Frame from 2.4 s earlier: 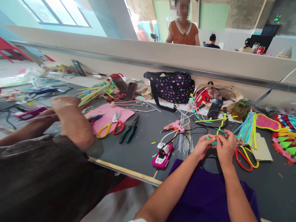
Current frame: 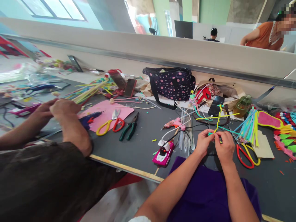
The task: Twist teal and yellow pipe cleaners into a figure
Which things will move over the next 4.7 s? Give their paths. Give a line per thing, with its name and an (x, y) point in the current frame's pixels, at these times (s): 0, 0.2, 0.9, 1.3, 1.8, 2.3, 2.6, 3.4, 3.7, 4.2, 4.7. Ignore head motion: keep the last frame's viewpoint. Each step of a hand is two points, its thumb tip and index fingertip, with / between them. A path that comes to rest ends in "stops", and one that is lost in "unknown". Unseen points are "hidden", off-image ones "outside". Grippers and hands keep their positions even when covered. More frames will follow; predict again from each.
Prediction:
left hand: (216, 135)/(214, 133) (218, 135)/(215, 134) (217, 136)/(217, 137) (218, 137)/(218, 134) (217, 136)/(217, 137) (219, 138)/(219, 136) (217, 136)/(216, 135) (215, 135)/(213, 134) (214, 134)/(212, 134) (212, 132)/(211, 132) (211, 131)/(199, 127)

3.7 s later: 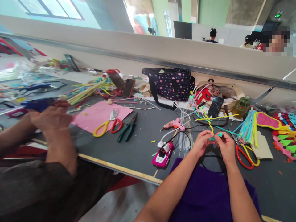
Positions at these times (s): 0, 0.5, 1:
left hand: (214, 135)/(212, 135) (212, 133)/(211, 133) (211, 131)/(199, 128)

